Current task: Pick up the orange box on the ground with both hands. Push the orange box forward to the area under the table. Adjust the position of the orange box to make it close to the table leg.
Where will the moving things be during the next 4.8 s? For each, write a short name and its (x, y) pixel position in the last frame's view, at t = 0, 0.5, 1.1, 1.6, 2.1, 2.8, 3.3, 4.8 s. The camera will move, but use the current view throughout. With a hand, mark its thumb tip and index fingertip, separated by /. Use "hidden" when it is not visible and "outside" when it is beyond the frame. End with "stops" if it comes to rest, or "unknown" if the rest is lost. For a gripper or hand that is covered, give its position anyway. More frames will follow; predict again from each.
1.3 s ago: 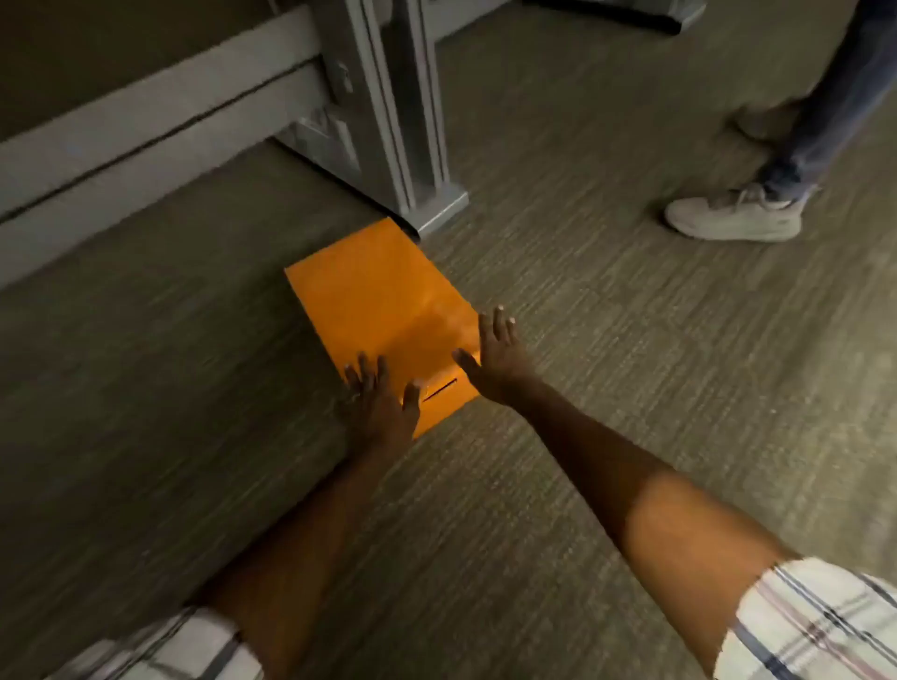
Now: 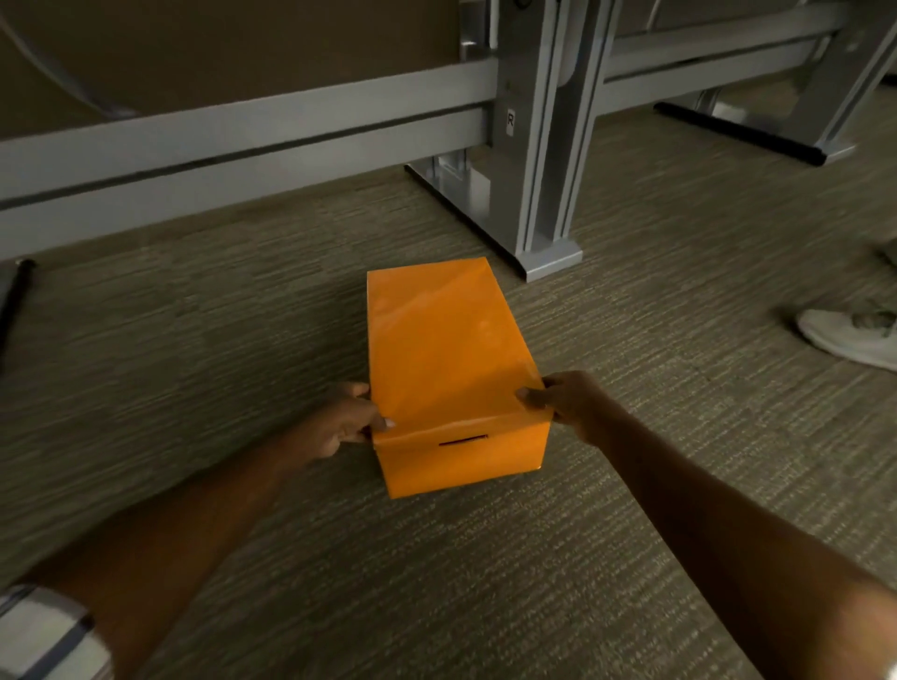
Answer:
orange box: (448, 367) (250, 416) (177, 489) (173, 493) (152, 490) outside outside outside
left hand: (391, 425)/(366, 386) (171, 534)/(177, 480) (127, 603)/(71, 569) (115, 611)/(67, 571) (82, 608)/(55, 558) outside outside outside
right hand: (515, 394)/(523, 391) (340, 432)/(350, 415) (267, 509)/(283, 491) (260, 513)/(279, 489) (240, 513)/(247, 493) (37, 536)/(50, 502) (28, 503)/(31, 449) outside

